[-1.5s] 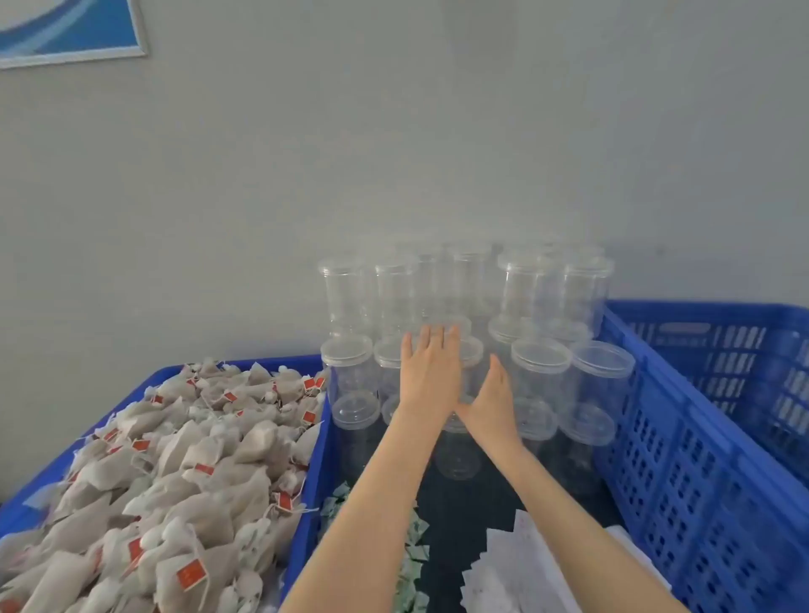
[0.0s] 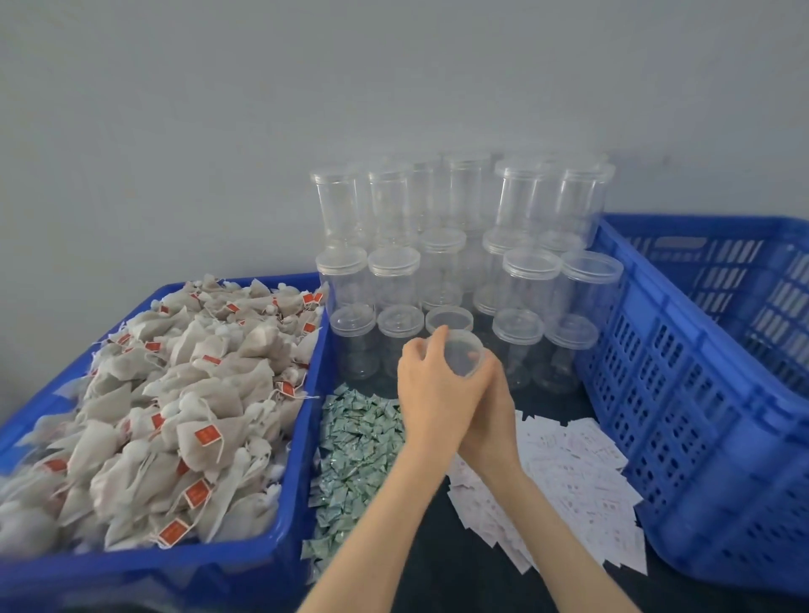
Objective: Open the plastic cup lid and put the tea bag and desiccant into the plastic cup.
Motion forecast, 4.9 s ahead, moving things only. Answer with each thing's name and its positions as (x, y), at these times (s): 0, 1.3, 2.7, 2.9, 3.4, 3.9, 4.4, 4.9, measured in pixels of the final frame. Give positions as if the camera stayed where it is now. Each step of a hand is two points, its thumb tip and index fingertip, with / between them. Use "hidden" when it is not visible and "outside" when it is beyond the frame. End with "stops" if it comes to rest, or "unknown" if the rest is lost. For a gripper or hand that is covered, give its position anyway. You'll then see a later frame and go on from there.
clear plastic cup: (458, 386) (455, 403) (506, 403) (507, 407) (481, 404) (392, 401) (337, 392) (338, 391)
clear round lid: (456, 351) (455, 373) (425, 362) (444, 388) (436, 403) stops
white tea bag: hidden hidden hidden hidden hidden hidden (265, 309) (337, 395)
left hand: (488, 353)/(446, 318) (482, 390)/(450, 343) (459, 381)/(412, 342) (474, 401)/(423, 369) (446, 419)/(414, 393) (256, 337)/(245, 313) (235, 305)/(250, 305) (336, 372)/(344, 377)
right hand: (428, 395)/(443, 358) (429, 430)/(464, 374) (468, 415)/(528, 369) (469, 422)/(526, 373) (444, 425)/(495, 368) (358, 440)/(402, 365) (309, 429)/(343, 356) (310, 427)/(340, 354)

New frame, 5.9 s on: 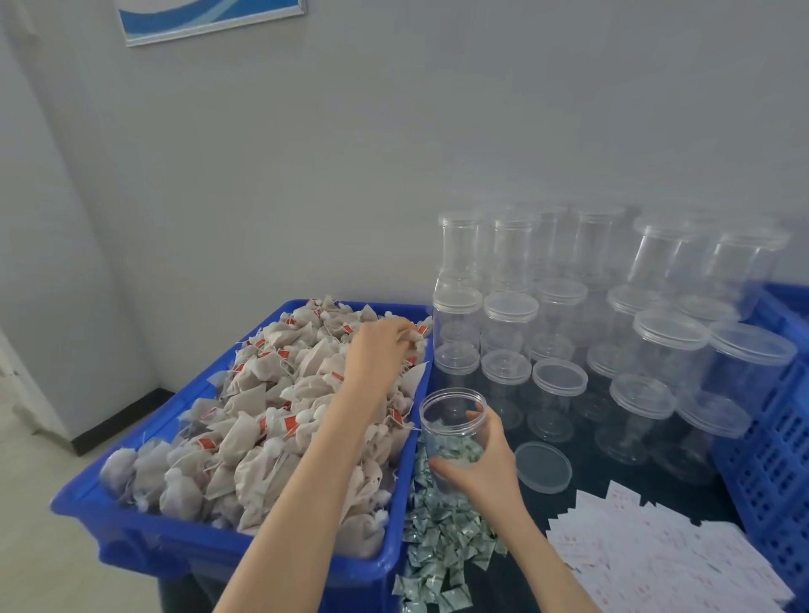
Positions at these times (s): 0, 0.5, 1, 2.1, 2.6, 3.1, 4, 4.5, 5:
clear plastic cup: (454, 435) (452, 432) (443, 433) (441, 437) (439, 434) (443, 434) (471, 435) (465, 438) (457, 433)
white tea bag: (407, 341) (449, 401) (445, 452) (442, 458) (441, 455) (446, 456) hidden hidden hidden
white tea bag: hidden hidden hidden hidden (324, 371) (415, 353) (473, 439) (468, 442) (459, 437)
white tea bag: hidden hidden hidden hidden hidden hidden hidden (371, 382) (450, 362)
left hand: (405, 334)/(412, 333) (450, 394)/(460, 391) (358, 373)/(367, 373) (347, 394)/(346, 377) (308, 354)/(311, 360) (396, 322)/(411, 325) (382, 397)/(389, 386) (361, 372)/(377, 369) (438, 335)/(447, 332)
right hand: (429, 466)/(462, 406) (427, 466)/(461, 401) (412, 473)/(452, 401) (407, 476)/(452, 402) (406, 473)/(450, 400) (411, 473)/(456, 400) (436, 475)/(483, 406) (433, 479)/(476, 412) (423, 475)/(464, 403)

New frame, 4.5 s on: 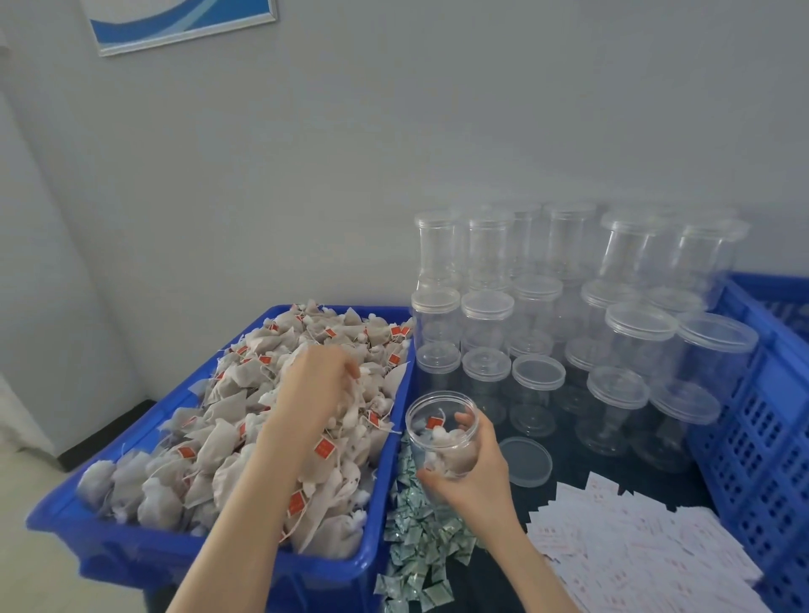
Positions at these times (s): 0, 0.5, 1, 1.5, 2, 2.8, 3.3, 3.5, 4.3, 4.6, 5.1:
clear plastic cup: (442, 436) (433, 431) (448, 435) (442, 435) (432, 439) (512, 459) (555, 469) (558, 474) (551, 481) (576, 491) (622, 486)
white tea bag: (349, 384) (422, 362) (451, 435) (445, 434) (434, 437) hidden hidden hidden hidden hidden hidden
white tea bag: hidden hidden hidden (346, 375) (373, 313) (510, 458) (553, 473) (556, 478) (548, 485) (575, 499) (621, 498)
green desiccant packet: hidden hidden hidden hidden hidden hidden hidden hidden (552, 453) (578, 464) (622, 484)
left hand: (338, 375)/(355, 372) (410, 335)/(419, 332) (455, 405)/(452, 421) (326, 374)/(339, 380) (375, 313)/(388, 303) (523, 432)/(537, 430) (458, 483)/(462, 478) (450, 479)/(459, 477) (555, 441)/(562, 437) (566, 458)/(584, 471) (578, 437)/(592, 435)
right hand: (411, 478)/(453, 410) (401, 473)/(440, 401) (416, 475)/(453, 401) (412, 481)/(449, 411) (402, 484)/(438, 410) (474, 492)/(518, 425) (520, 503)/(565, 441) (523, 512)/(569, 449) (513, 515)/(554, 449) (537, 519)/(581, 452) (584, 524)/(637, 456)

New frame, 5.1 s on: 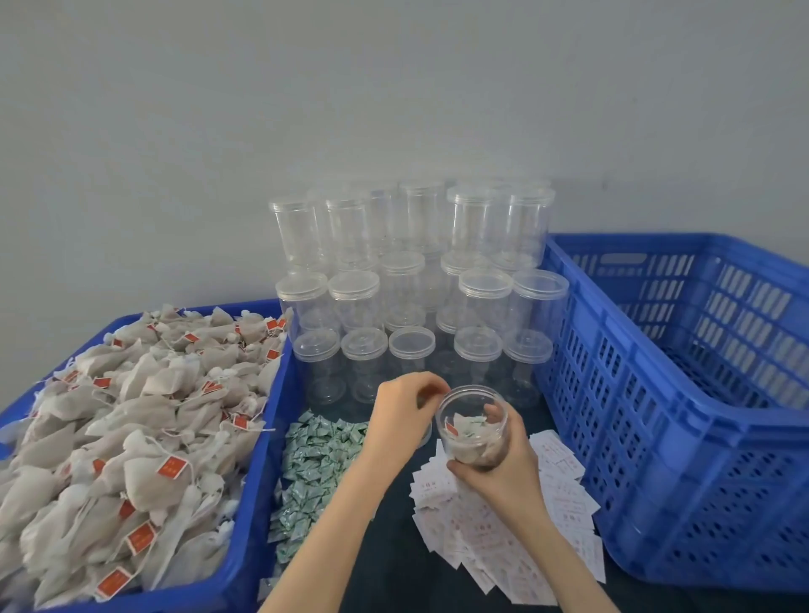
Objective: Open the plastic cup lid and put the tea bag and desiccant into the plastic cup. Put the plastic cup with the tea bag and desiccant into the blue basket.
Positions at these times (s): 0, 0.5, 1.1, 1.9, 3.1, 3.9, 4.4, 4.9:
clear plastic cup: (473, 430) (501, 422) (487, 431) (479, 422) (535, 313) (692, 381) hidden hidden
white tea bag: (473, 440) (499, 434) (485, 443) hidden hidden hidden hidden hidden
green desiccant packet: (473, 427) (498, 420) (485, 429) hidden hidden hidden hidden hidden
white paper slip: hidden hidden (427, 476) (471, 419) (530, 291) hidden hidden hidden
left hand: (437, 395)/(448, 390) (418, 473)/(425, 466) (416, 465)/(424, 466) (462, 400)/(468, 385) (534, 321)/(494, 265) (524, 334)/(541, 331) (504, 331)/(521, 326) (477, 319)/(487, 308)
right hand: (445, 471)/(483, 400) (470, 459)/(511, 399) (458, 467)/(499, 405) (448, 458)/(486, 391) (512, 292)/(542, 244) (647, 387)/(692, 378) unknown

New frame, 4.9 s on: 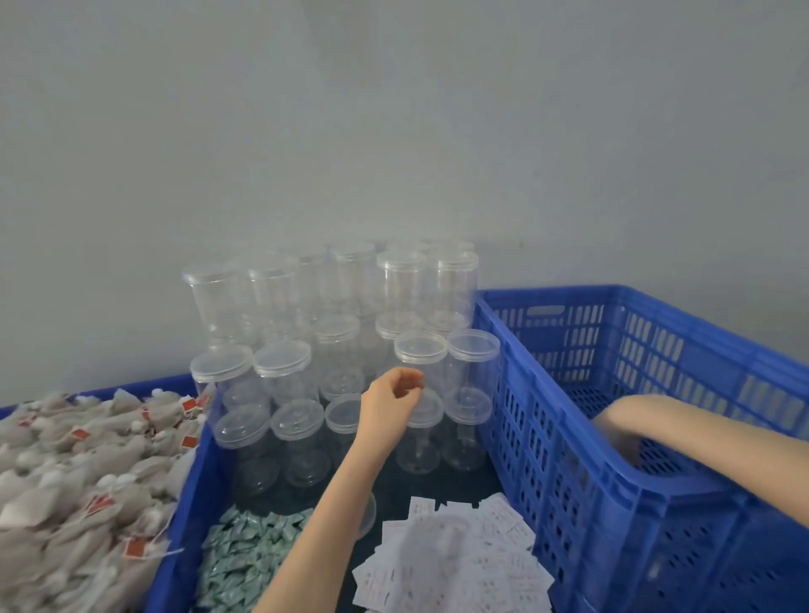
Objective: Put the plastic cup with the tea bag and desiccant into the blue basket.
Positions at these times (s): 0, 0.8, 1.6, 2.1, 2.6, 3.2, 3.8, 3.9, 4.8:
clear plastic cup: (289, 387) (292, 389) (348, 418) (343, 439) (345, 500) (345, 506) (346, 506) (349, 508) (353, 493)
clear round lid: (282, 356) (284, 357) (332, 379) (331, 405) (334, 467) (331, 484) (331, 487) (336, 492) (331, 485)
left hand: (416, 390)/(425, 377) (302, 372)/(278, 342) (349, 402)/(341, 378) (367, 398)/(334, 370) (354, 500)/(354, 405) (368, 488)/(342, 443) (379, 507)/(350, 415) (356, 537)/(366, 431) (368, 448)/(329, 424)
right hand: (583, 470)/(586, 474) (351, 458)/(353, 444) (318, 434)/(351, 367) (323, 448)/(340, 412) (314, 539)/(340, 460) (316, 551)/(341, 470) (315, 551)/(346, 465) (317, 550)/(346, 465) (324, 532)/(363, 449)

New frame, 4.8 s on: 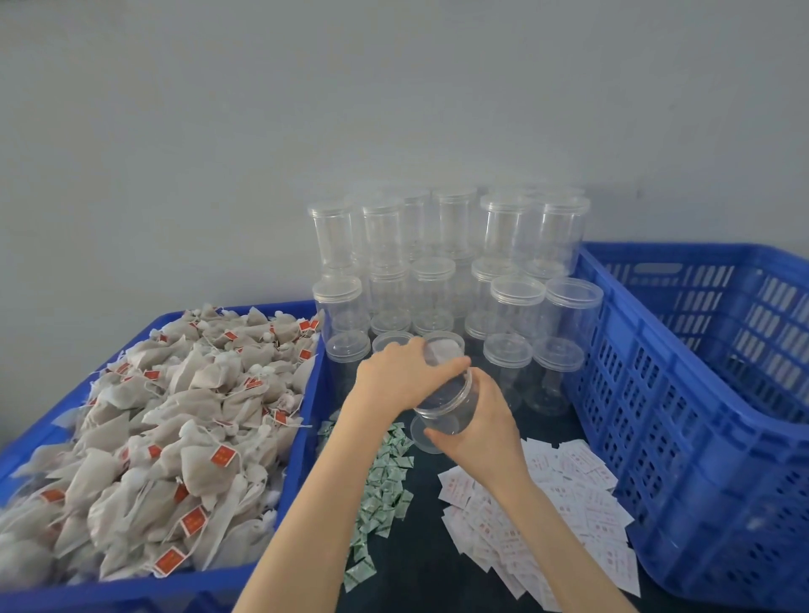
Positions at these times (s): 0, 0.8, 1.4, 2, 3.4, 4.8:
clear plastic cup: (446, 407) (508, 412) (473, 415) (369, 419) (321, 424) (341, 432)
clear round lid: (441, 384) (435, 403) (434, 416) (426, 425) stops
white tea bag: hidden hidden hidden hidden (297, 366) (341, 468)
left hand: (470, 364)/(430, 345) (456, 412)/(422, 396) (450, 432)/(425, 402) (245, 378)/(247, 367) (289, 337)/(307, 337) (278, 401)/(280, 401)
right hand: (423, 431)/(459, 371) (480, 416)/(521, 374) (446, 432)/(482, 379) (338, 451)/(377, 385) (296, 462)/(326, 394) (315, 465)/(347, 404)

